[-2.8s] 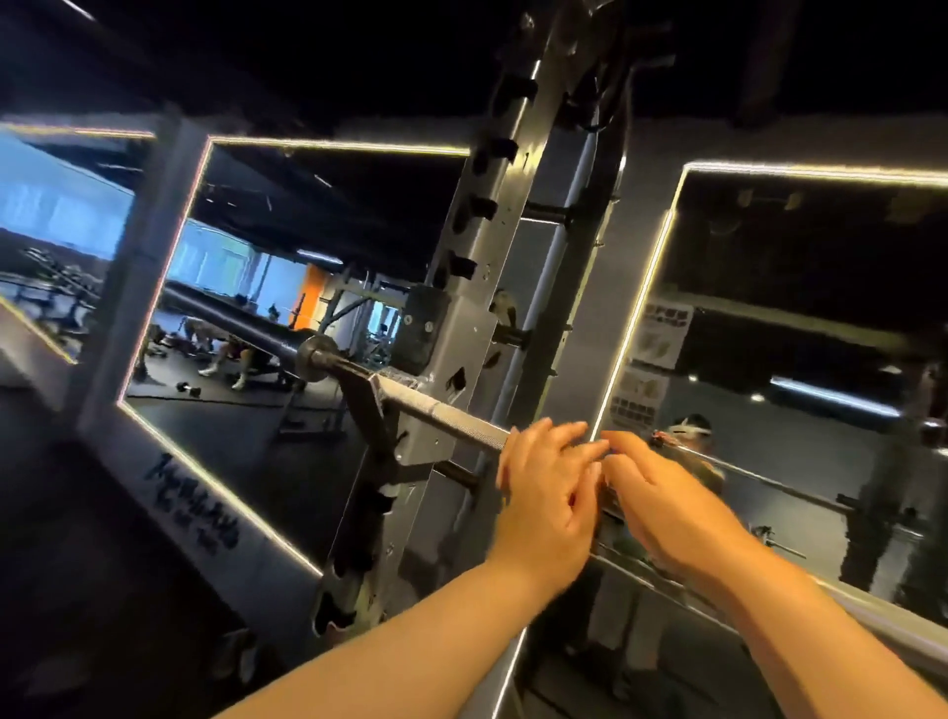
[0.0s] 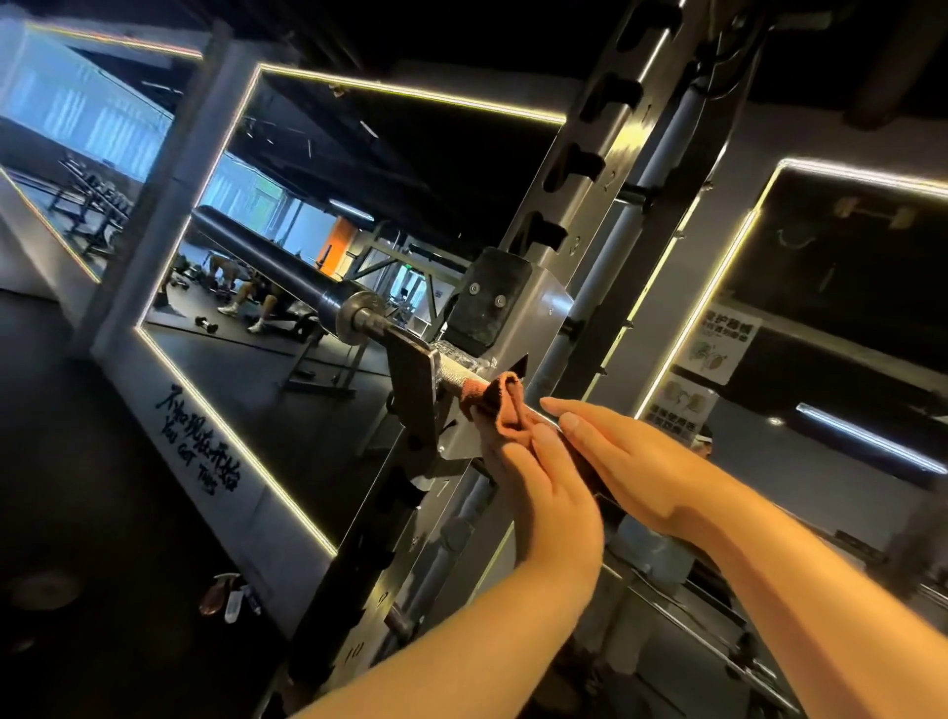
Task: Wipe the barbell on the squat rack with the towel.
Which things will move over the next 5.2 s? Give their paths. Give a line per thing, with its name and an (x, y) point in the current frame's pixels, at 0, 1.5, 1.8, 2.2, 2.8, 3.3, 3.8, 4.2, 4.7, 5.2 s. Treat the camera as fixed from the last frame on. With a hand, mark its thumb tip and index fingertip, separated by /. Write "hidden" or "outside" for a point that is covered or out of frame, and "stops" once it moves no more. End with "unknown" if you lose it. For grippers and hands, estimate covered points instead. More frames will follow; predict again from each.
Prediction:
small reddish-orange towel: (502, 406) hidden (678, 470) (607, 428) (709, 523) (753, 573) (728, 559) (728, 547) (732, 584) (721, 632)
right hand: (558, 415)/(538, 392) (683, 429)/(636, 429) (708, 413)/(646, 441) (761, 424)/(703, 428) (865, 542)/(841, 489) (764, 603)/(785, 522) (744, 608)/(769, 542) (747, 547)/(760, 522) (746, 574)/(782, 535) (767, 551)/(771, 549)

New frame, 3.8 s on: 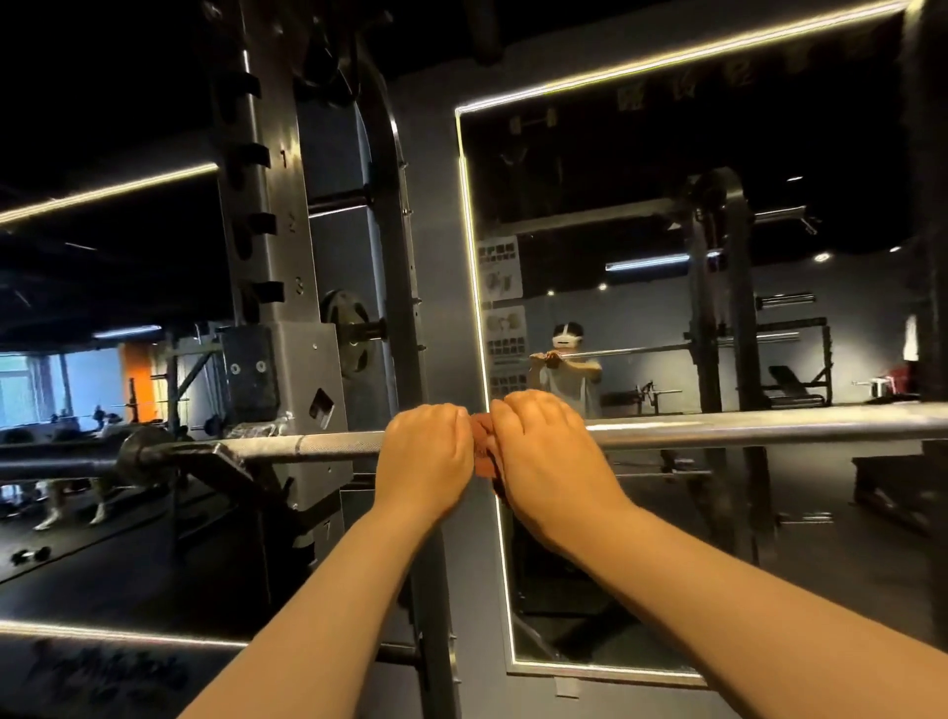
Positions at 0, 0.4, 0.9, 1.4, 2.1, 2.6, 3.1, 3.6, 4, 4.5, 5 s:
small reddish-orange towel: (484, 443) (477, 437) (493, 457) (496, 490) (493, 452) (501, 462) (513, 440) (531, 474) (524, 461) (533, 451) (564, 443)
left hand: (468, 416)/(461, 431) (465, 418)/(460, 442) (464, 423)/(456, 436) (469, 445)/(461, 449) (459, 451)/(458, 451) (483, 426)/(485, 441) (484, 427)/(485, 436) (467, 410)/(474, 409) (456, 430)/(446, 441) stops
right hand: (503, 466)/(503, 416) (479, 432)/(491, 408) (493, 445)/(505, 407) (487, 427)/(504, 420) (507, 471)/(521, 423) (507, 468)/(517, 429) (526, 464)/(538, 422) (533, 430)/(558, 425) (528, 431)/(539, 415) (572, 484)/(553, 411) (592, 459)/(578, 387)

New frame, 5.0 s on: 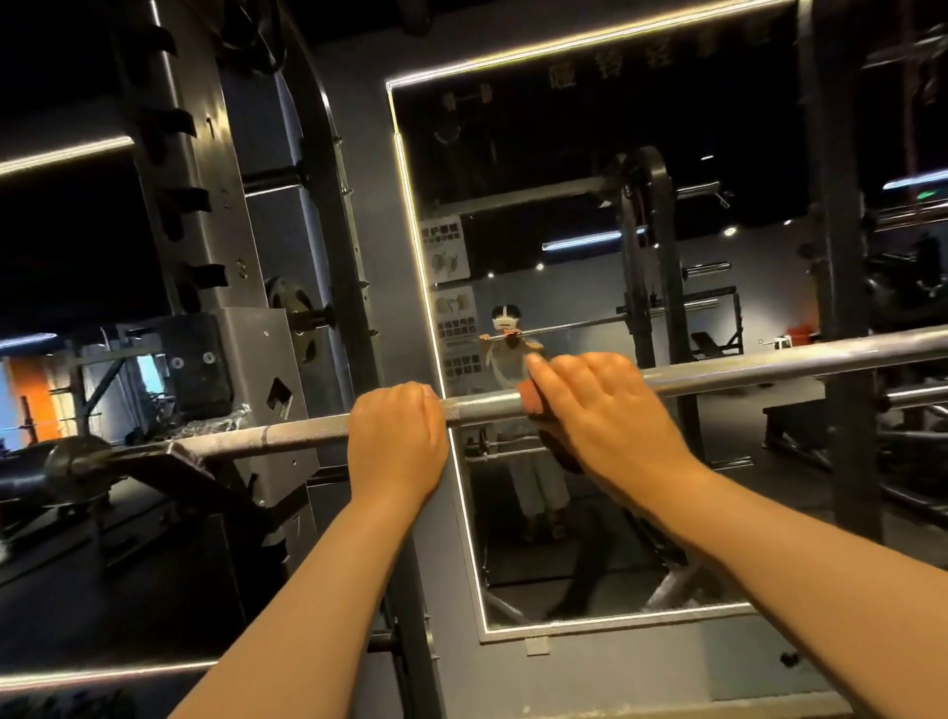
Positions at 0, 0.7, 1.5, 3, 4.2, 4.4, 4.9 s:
small reddish-orange towel: (539, 406) (556, 405) (568, 409) (466, 423) (467, 411) (471, 407) (480, 409)
left hand: (431, 403)/(425, 418) (427, 398)/(431, 416) (465, 392)/(467, 410) (431, 421)/(429, 431) (433, 404)/(444, 414) (441, 390)/(452, 406) (435, 398)/(440, 411)
right hand: (566, 419)/(550, 351) (581, 433)/(570, 367) (575, 396)/(579, 364) (454, 407)/(474, 387) (472, 400)/(486, 375) (490, 437)/(490, 376) (510, 428)/(498, 379)

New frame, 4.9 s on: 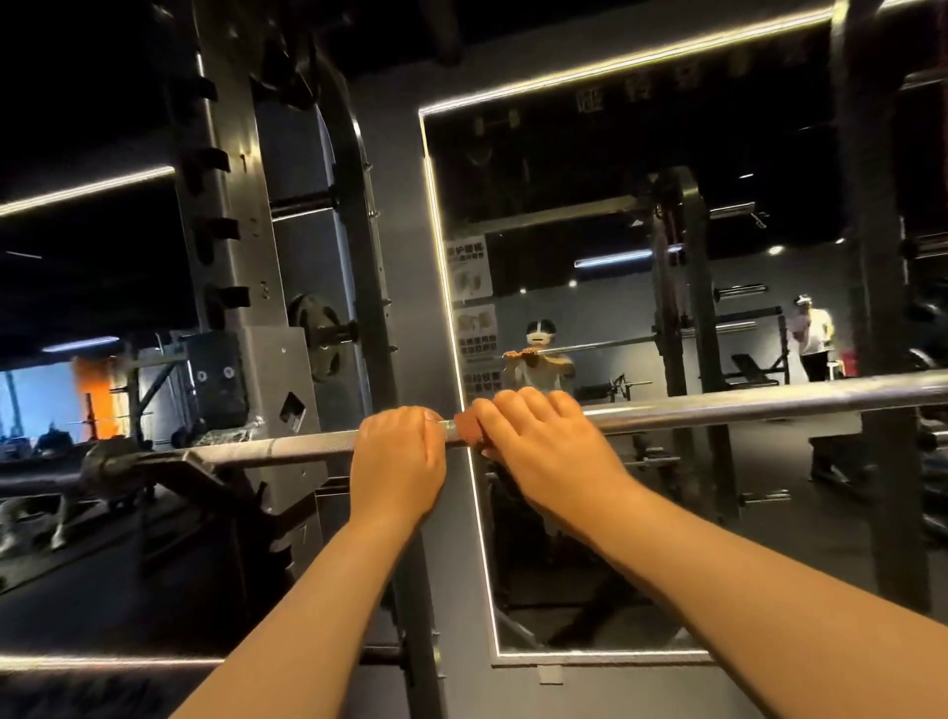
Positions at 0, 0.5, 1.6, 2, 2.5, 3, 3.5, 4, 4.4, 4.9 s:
small reddish-orange towel: (471, 431) (467, 429) (560, 436) (658, 421) (762, 414) (845, 414) (837, 418) (855, 420) (894, 382) outside
left hand: (430, 418)/(435, 431) (428, 421)/(428, 435) (507, 407)/(510, 436) (519, 404)/(528, 426) (567, 399)/(579, 426) (631, 405)/(639, 432) (674, 397)/(679, 431) (773, 380)/(767, 411) (874, 371)/(854, 395) (891, 364)/(878, 385)
right hand: (499, 451)/(491, 403) (503, 451)/(480, 389) (572, 426)/(575, 393) (667, 411)/(670, 397) (786, 375)/(784, 372) (864, 390)/(867, 365) (853, 402)/(847, 362) (861, 400)/(844, 374) (915, 388)/(881, 383) outside

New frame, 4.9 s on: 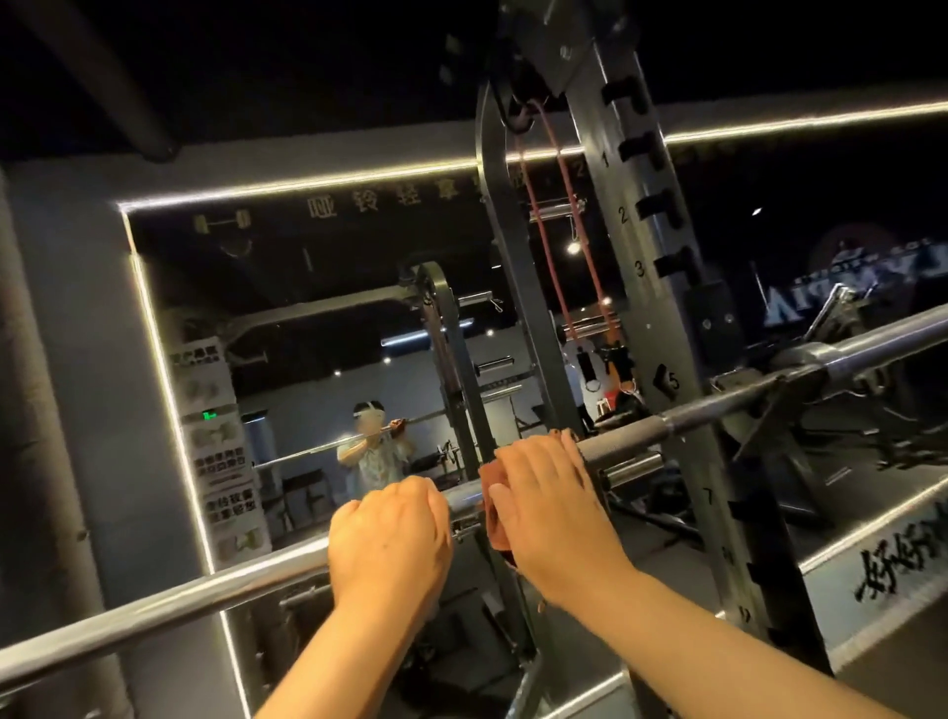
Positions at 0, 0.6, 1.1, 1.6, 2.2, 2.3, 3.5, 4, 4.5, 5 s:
small reddish-orange towel: (496, 501) (536, 482) (543, 472) (533, 486) (509, 500) (508, 501) (496, 534) (493, 539) (470, 505) (472, 544)
left hand: (436, 485)/(431, 507) (435, 487)/(432, 495) (430, 488)/(426, 495) (427, 487)/(429, 502) (423, 487)/(422, 514) (423, 484)/(424, 517) (424, 481)/(422, 516) (426, 488)/(420, 515) (382, 494)/(381, 528) (382, 494)/(380, 529)
right hand: (497, 491)/(495, 478) (536, 458)/(530, 454) (547, 447)/(539, 449) (543, 463)/(527, 454) (496, 469)/(514, 468) (504, 476)/(510, 483) (478, 482)/(501, 482) (459, 478)/(483, 484) (456, 512)/(468, 490) (443, 500)/(456, 518)

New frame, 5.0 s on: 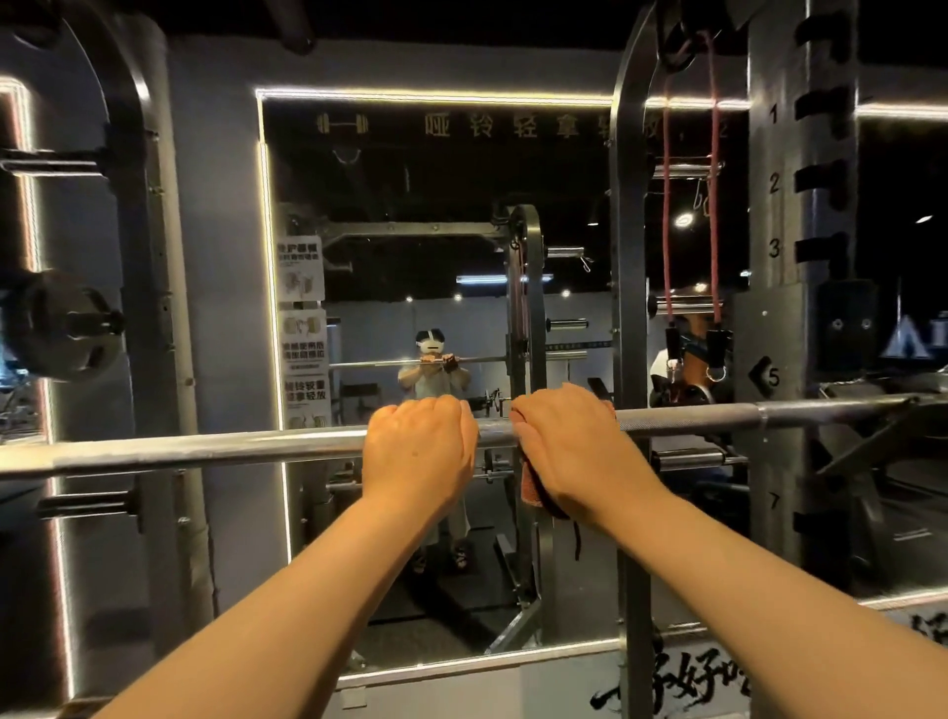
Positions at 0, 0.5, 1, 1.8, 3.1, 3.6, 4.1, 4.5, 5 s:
small reddish-orange towel: (533, 467) (502, 458) (521, 435) (617, 432) (664, 412) (671, 423) (731, 415) (756, 411) (756, 412)
left hand: (463, 401)/(454, 430) (466, 409)/(451, 431) (468, 407)/(457, 418) (469, 413)/(468, 432) (593, 415)/(579, 420) (594, 413)/(581, 424) (636, 405)/(623, 418) stops
right hand: (516, 421)/(524, 441) (498, 441)/(496, 419) (512, 440)/(525, 405) (622, 424)/(631, 401) (631, 437)/(637, 389) (656, 432)/(663, 395) (728, 424)/(741, 392) (743, 421)/(760, 389) (732, 426)/(757, 392)

